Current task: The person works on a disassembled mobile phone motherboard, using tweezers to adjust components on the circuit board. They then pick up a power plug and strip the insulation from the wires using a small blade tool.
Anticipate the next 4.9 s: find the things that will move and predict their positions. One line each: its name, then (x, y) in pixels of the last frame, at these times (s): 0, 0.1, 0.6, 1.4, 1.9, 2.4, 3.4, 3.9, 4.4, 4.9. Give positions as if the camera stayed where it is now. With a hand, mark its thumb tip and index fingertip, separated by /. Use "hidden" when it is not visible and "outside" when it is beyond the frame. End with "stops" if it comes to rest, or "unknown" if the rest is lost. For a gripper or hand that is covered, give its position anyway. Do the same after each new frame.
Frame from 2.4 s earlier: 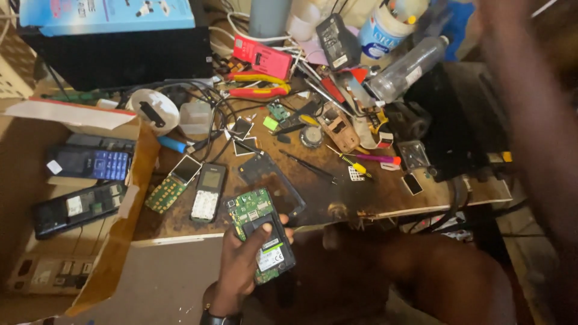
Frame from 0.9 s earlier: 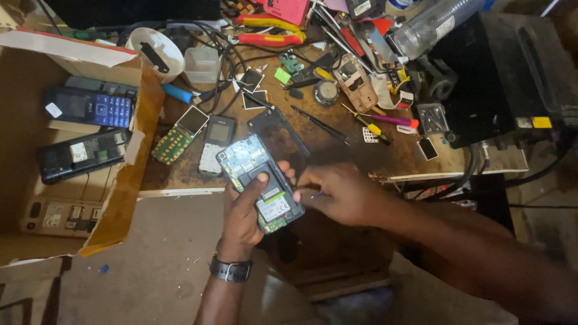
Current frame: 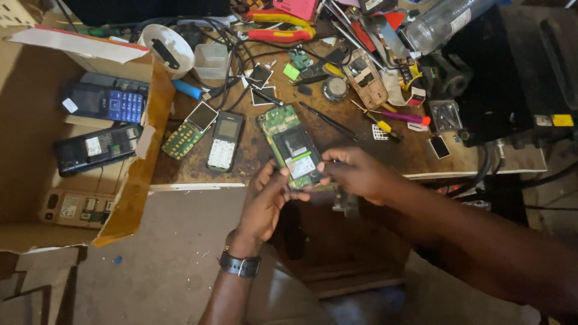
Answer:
disassembled smartphone with green circuit board: (291, 147) (295, 143) (293, 142) (302, 134) stops
black power plug with short cord: (346, 203) (347, 203) (372, 182) (360, 171) (353, 193) (337, 198) (302, 209) (304, 219) (304, 216) (299, 210)
left hand: (289, 170)/(293, 157) (295, 177)/(297, 166) (300, 179)/(300, 172) (298, 176)/(293, 183) (298, 176)/(292, 180) (326, 225)/(303, 181) (301, 214)/(303, 191) (292, 199)/(293, 201) (289, 192)/(294, 204) (283, 190)/(291, 204)
right hand: (322, 169)/(314, 174) (323, 166)/(317, 171) (343, 145)/(336, 137) (437, 88)/(354, 113) (431, 107)/(339, 134) (387, 131)/(311, 143) (301, 189)/(307, 202) (299, 194)/(309, 207) (301, 189)/(307, 202) (297, 182)/(297, 199)

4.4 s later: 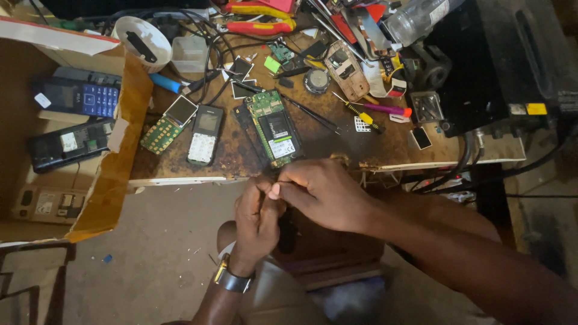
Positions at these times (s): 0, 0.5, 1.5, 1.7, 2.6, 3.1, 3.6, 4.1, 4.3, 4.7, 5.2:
black power plug with short cord: (284, 211) (278, 205) hidden hidden (284, 198) (286, 197) (287, 205) (284, 210) (285, 208) (268, 211) (275, 221)
left hand: (269, 187)/(274, 199) (263, 185)/(271, 199) (277, 184)/(286, 200) (287, 190)/(291, 203) (282, 195)/(288, 207) (282, 193)/(287, 209) (281, 200)/(287, 195) (284, 193)/(291, 193) (283, 191)/(289, 193) (244, 178)/(261, 187) (260, 183)/(271, 191)
right hand: (280, 183)/(286, 197) (275, 177)/(276, 194) (280, 176)/(279, 190) (283, 176)/(285, 186) (284, 177)/(289, 194) (288, 171)/(291, 188) (287, 169)/(291, 183) (281, 180)/(285, 182) (284, 172)/(283, 179) (269, 179)/(271, 173) (349, 140)/(349, 132)

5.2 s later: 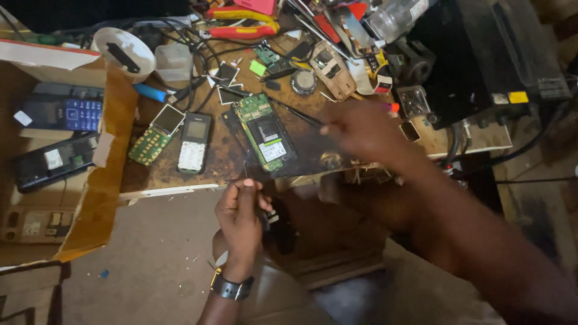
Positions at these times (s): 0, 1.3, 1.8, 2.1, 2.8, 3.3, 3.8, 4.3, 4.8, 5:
black power plug with short cord: (266, 218) (269, 216) (276, 233) (270, 233) (266, 232) (256, 225) (263, 227) (266, 232) stops
small razor blade: hidden (344, 146) hidden hidden hidden (254, 179) (258, 183) (259, 186) stops
left hand: (248, 181)/(260, 189) (255, 179)/(267, 187) (269, 195)/(283, 196) (271, 198)/(282, 197) (265, 200)/(273, 195) (252, 202)/(264, 199) (261, 209)/(269, 205) (266, 210)/(271, 201) stops
right hand: (333, 134)/(333, 126) (348, 153)/(352, 144) (279, 173)/(276, 166) (269, 170)/(268, 171) (263, 168)/(263, 167) (259, 178)/(259, 184) (266, 179)/(259, 186) (266, 185)/(260, 190) stops

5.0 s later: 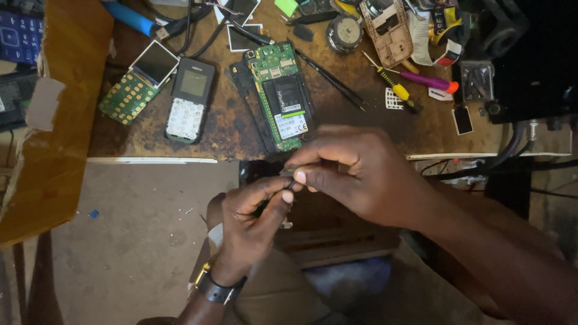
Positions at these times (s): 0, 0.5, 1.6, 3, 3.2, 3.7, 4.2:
black power plug with short cord: (283, 222) (282, 222) (277, 220) (282, 229) (282, 228) (281, 230) (279, 243)
small razor blade: (287, 172) (287, 171) hidden (296, 148) (302, 153) (314, 153) (299, 153)
left hand: (290, 193)/(298, 181) (290, 191)/(297, 180) (277, 187)/(284, 177) (279, 184)/(293, 179) (279, 182)/(291, 183) (280, 182)/(294, 186) (293, 200)/(306, 209)
right hand: (300, 172)/(287, 169) (297, 171)/(286, 170) (279, 191)/(274, 179) (307, 158)/(309, 153) (309, 163)/(309, 161) (317, 163)/(319, 153) (306, 161)/(305, 164)

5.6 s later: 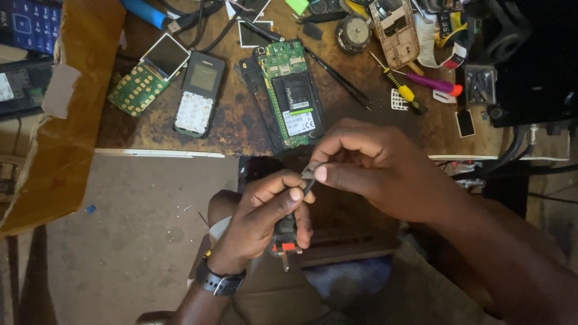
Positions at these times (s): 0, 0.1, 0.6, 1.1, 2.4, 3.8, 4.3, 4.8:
small razor blade: (310, 172) (310, 173) (306, 176) (302, 174) (303, 172) (301, 158) (301, 160) (298, 169)
left hand: (300, 193)/(313, 201) (300, 193)/(313, 202) (298, 191)/(311, 200) (294, 186)/(308, 195) (294, 185)/(305, 196) (286, 179)/(297, 189) (288, 181)/(299, 192) (292, 184)/(302, 198)
right hand: (317, 174)/(314, 174) (317, 174)/(315, 175) (314, 177)/(311, 179) (312, 174)/(308, 172) (313, 167)/(309, 166) (318, 161)/(315, 140) (315, 165)/(312, 144) (314, 168)/(301, 156)

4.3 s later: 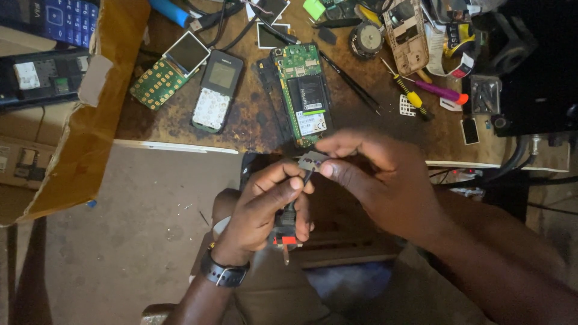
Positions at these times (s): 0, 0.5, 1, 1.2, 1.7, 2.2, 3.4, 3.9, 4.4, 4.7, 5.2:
small razor blade: (312, 162) (310, 170) (309, 175) (308, 174) (304, 179) (331, 152) (315, 164) (313, 166) stops
left hand: (300, 181)/(309, 192) (303, 185)/(311, 198) (301, 185)/(310, 198) (304, 188)/(311, 200) (303, 189)/(310, 202) (292, 180)/(302, 192) (302, 187)/(308, 189) (302, 186)/(312, 181) (303, 187)/(315, 182) (299, 184)/(309, 179) (306, 189)/(311, 190)
right hand: (326, 167)/(324, 146) (326, 169)/(313, 157) (327, 175)/(310, 167) (325, 174)/(311, 164) (321, 181)/(305, 170) (339, 165)/(338, 139) (329, 171)/(321, 154) (331, 170)/(320, 153) (328, 170)/(317, 157) stops

